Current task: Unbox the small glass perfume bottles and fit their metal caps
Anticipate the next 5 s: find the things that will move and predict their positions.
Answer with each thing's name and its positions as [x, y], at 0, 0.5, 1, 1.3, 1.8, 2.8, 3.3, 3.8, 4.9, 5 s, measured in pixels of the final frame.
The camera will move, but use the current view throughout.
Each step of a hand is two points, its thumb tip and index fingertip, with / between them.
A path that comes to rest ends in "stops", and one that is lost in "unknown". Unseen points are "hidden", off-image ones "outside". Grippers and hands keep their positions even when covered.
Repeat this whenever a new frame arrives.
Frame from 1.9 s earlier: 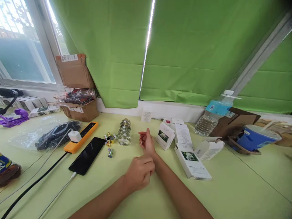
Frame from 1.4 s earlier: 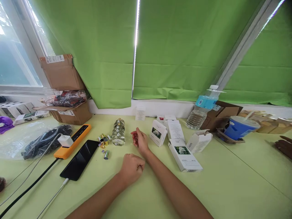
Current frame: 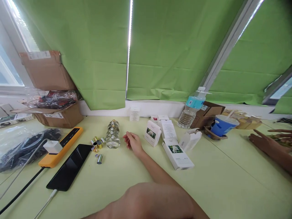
small white perfume box with pink flower picture: [134, 114] [134, 114] [134, 114] [134, 114] [135, 113] [135, 132] [146, 144] stops
small white perfume box with green flower picture: [152, 133] [157, 131] [164, 133] stops
right hand: [127, 133]/[125, 139] [140, 128]/[139, 132] [146, 127]/[144, 130] [137, 132]/[137, 133] [129, 112]/[134, 107] [135, 138]/[138, 128] [140, 147]/[149, 134] [140, 149]/[153, 131] [150, 151]/[145, 133] [151, 151]/[144, 134]

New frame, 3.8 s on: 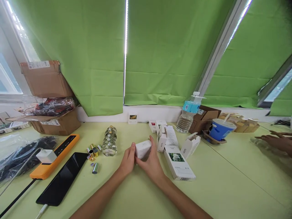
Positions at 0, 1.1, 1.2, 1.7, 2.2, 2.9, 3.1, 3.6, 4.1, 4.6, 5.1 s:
small white perfume box with pink flower picture: [143, 149] [143, 151] [142, 151] [141, 151] [139, 160] [135, 161] [134, 161] [131, 164] [133, 161] [135, 156] [136, 154]
left hand: [135, 145]/[141, 152] [141, 156]/[142, 146] [141, 156]/[142, 145] [134, 154]/[140, 141] [132, 161]/[133, 152] [128, 165]/[130, 162] [127, 166]/[132, 156] [124, 168]/[131, 157] [123, 166]/[132, 155] [126, 160]/[130, 153] [125, 158]/[129, 151]
right hand: [137, 156]/[150, 137] [148, 158]/[141, 140] [148, 158]/[140, 141] [148, 158]/[139, 142] [144, 166]/[135, 148] [139, 166]/[132, 149] [139, 165]/[131, 150] [137, 169]/[126, 152] [137, 166]/[127, 150] [139, 161]/[131, 147] [141, 159]/[134, 145]

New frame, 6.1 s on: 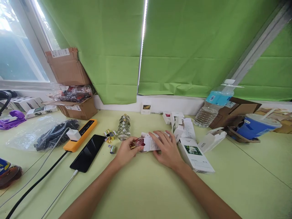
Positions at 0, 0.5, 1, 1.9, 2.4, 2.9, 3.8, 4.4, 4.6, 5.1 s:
small white perfume box with pink flower picture: [151, 142] [162, 134] [165, 133] [173, 134] [173, 134] [172, 134] [164, 131] [162, 131] [164, 129] [165, 129]
round glass perfume bottle with pink label: [139, 144] [140, 147] [141, 149] [144, 152] [150, 145] [147, 148] stops
gold metal bottle cap: [132, 145] [132, 145] [135, 142] [145, 144] [151, 138] [149, 141] stops
left hand: [143, 147]/[141, 143] [143, 146]/[138, 139] [145, 148]/[138, 139] [146, 154]/[143, 145] [146, 151]/[147, 146] [147, 152]/[147, 143] [147, 152]/[148, 144] stops
right hand: [157, 148]/[150, 133] [155, 142]/[170, 127] [165, 136]/[178, 123] [147, 151]/[148, 142] [150, 146]/[149, 141] [174, 136]/[173, 126] [168, 137]/[165, 127] [164, 143]/[158, 139] [169, 140]/[160, 140] [157, 149]/[151, 141]

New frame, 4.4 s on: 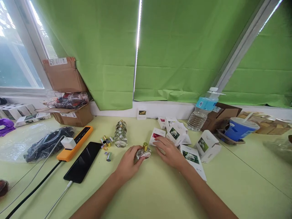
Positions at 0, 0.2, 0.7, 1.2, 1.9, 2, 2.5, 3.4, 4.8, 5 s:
round glass perfume bottle with pink label: [143, 154] [143, 154] [143, 155] [143, 161] [145, 165] [144, 163] [141, 163] [142, 161] stops
gold metal bottle cap: [145, 147] [145, 147] [146, 148] [148, 154] [161, 144] [158, 146] [152, 158] [154, 156] hidden hidden
left hand: [144, 158]/[144, 149] [144, 158]/[145, 150] [143, 159]/[145, 151] [148, 166]/[146, 162] [152, 171]/[147, 163] [150, 168]/[145, 162] [148, 166]/[145, 164] [148, 164]/[147, 162] [145, 159]/[146, 159] [143, 158]/[144, 158]
right hand: [160, 148]/[154, 144] [164, 145]/[156, 145] [153, 154]/[147, 146] [144, 157]/[144, 157] [159, 145]/[155, 142] [156, 147]/[152, 146] [144, 157]/[143, 159] [144, 155]/[146, 157] [147, 154]/[140, 147] [145, 153]/[140, 147]

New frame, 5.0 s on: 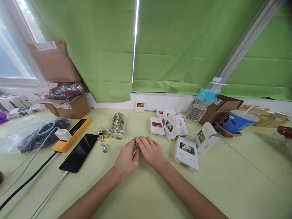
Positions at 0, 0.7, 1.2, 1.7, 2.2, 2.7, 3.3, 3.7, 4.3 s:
right hand: [142, 144]/[136, 139] [142, 144]/[136, 139] [143, 144]/[136, 140] [141, 146]/[138, 143] [143, 146]/[139, 146] [142, 145]/[139, 147] [142, 144]/[139, 146] [142, 144]/[138, 146] [141, 140]/[139, 143]

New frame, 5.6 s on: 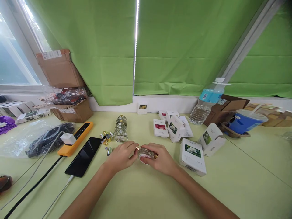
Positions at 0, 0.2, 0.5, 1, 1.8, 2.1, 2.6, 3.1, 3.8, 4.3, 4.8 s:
round glass perfume bottle with pink label: [146, 154] [146, 155] [145, 156] [145, 157] [144, 152] [145, 152] [145, 146] [143, 142] [140, 139] stops
gold metal bottle cap: [156, 156] [154, 159] [153, 160] [153, 160] [152, 155] [153, 155] [153, 148] [154, 144] [154, 148] [145, 163] [146, 165]
left hand: [136, 151]/[141, 149] [135, 153]/[139, 153] [133, 154]/[138, 155] [132, 153]/[137, 155] [128, 151]/[132, 149] [129, 151]/[131, 148] [126, 151]/[129, 149] [127, 154]/[126, 153] [131, 157]/[130, 156] [142, 164]/[142, 163] [146, 171]/[145, 166]
right hand: [143, 158]/[142, 154] [142, 158]/[141, 156] [142, 160]/[139, 155] [141, 161]/[138, 154] [141, 158]/[143, 152] [141, 158]/[144, 153] [142, 149]/[149, 149] [143, 147]/[149, 137] [148, 148]/[149, 145] [143, 153]/[144, 158] [144, 155]/[143, 157]

